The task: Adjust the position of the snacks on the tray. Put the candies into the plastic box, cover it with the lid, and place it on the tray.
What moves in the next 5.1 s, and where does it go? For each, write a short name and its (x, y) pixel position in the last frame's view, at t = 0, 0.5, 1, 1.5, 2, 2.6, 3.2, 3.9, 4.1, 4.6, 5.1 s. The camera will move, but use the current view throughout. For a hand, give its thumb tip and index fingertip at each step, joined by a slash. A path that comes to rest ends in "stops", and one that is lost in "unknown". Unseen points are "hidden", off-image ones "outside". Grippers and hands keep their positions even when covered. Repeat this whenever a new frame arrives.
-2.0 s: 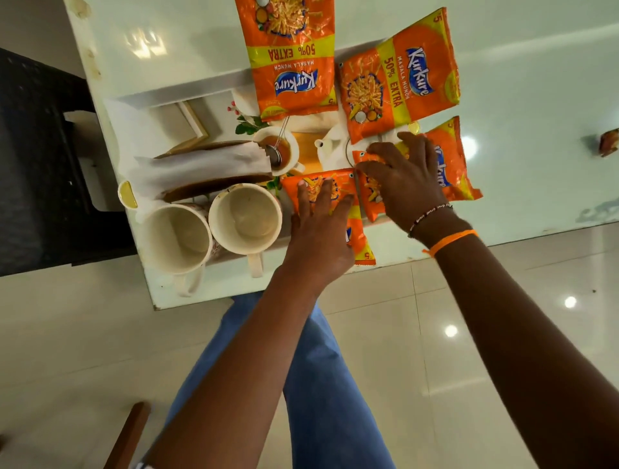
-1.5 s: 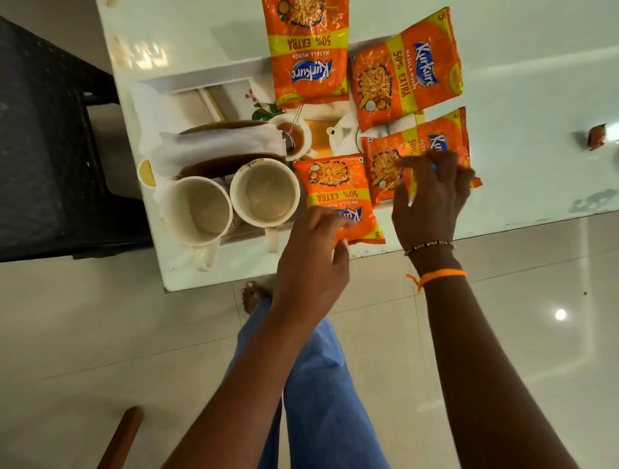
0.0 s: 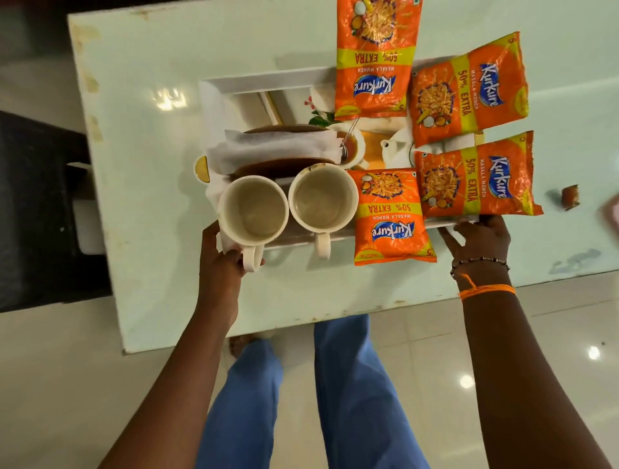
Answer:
white serving tray: (339, 155) (418, 109) (422, 107) (404, 107) stops
orange Kurkure snack packet: (390, 216) (481, 159) stops
orange Kurkure snack packet: (476, 179) (562, 126) stops
clear plastic box: hidden outside outside outside outside outside (612, 253) outside outside outside outside
pink plastic lid: (614, 215) (614, 215) (614, 215) outside (609, 196) outside (609, 186) outside stops
brown and gold wrapped candy: (570, 197) (570, 197) (570, 197) (570, 197) (570, 197) (570, 197) (570, 197) outside outside outside outside
left hand: (253, 245)/(239, 217) (344, 189)/(329, 160) (341, 200)/(337, 186) (530, 247)/(552, 242) outside outside (604, 262)/(566, 218) outside/(598, 205) outside outside outside
right hand: (453, 226)/(465, 211) (536, 174)/(547, 152) (546, 177)/(549, 164) outside outside outside outside outside outside outside outside

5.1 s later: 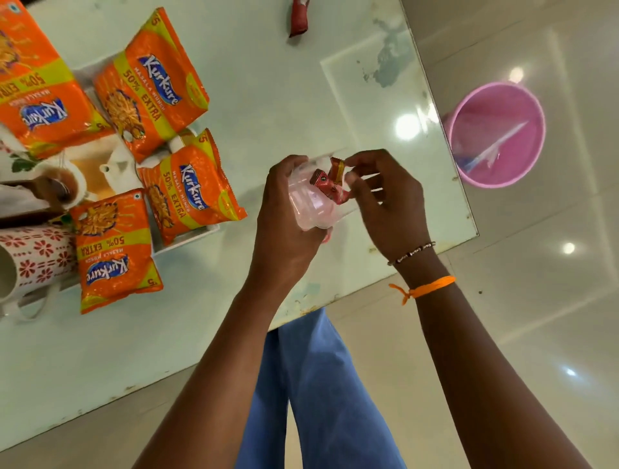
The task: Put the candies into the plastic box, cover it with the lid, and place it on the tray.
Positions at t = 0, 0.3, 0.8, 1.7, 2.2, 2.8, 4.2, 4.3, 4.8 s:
clear plastic box: (322, 191) (303, 140) (283, 123) (262, 217) (206, 340) outside outside outside outside
pink plastic lid: (314, 208) (314, 208) (314, 208) (310, 202) (313, 258) outside outside outside outside
brown and gold wrapped candy: (337, 171) (307, 121) (282, 103) (266, 192) (214, 319) hidden hidden hidden hidden
red wrapped candy: (330, 187) (306, 142) (282, 124) (266, 213) (219, 337) hidden hidden hidden hidden
red wrapped candy: (299, 17) (299, 17) (327, 48) (250, 225) (198, 349) hidden hidden hidden hidden
left hand: (342, 226)/(303, 163) (326, 169)/(271, 115) (306, 147)/(248, 96) (278, 250)/(218, 189) (226, 368)/(160, 319) outside outside outside outside
right hand: (351, 172)/(347, 161) (326, 79)/(316, 56) (318, 63)/(314, 40) (301, 207)/(336, 169) (294, 246)/(327, 218) outside/(127, 446) outside/(17, 351) outside outside

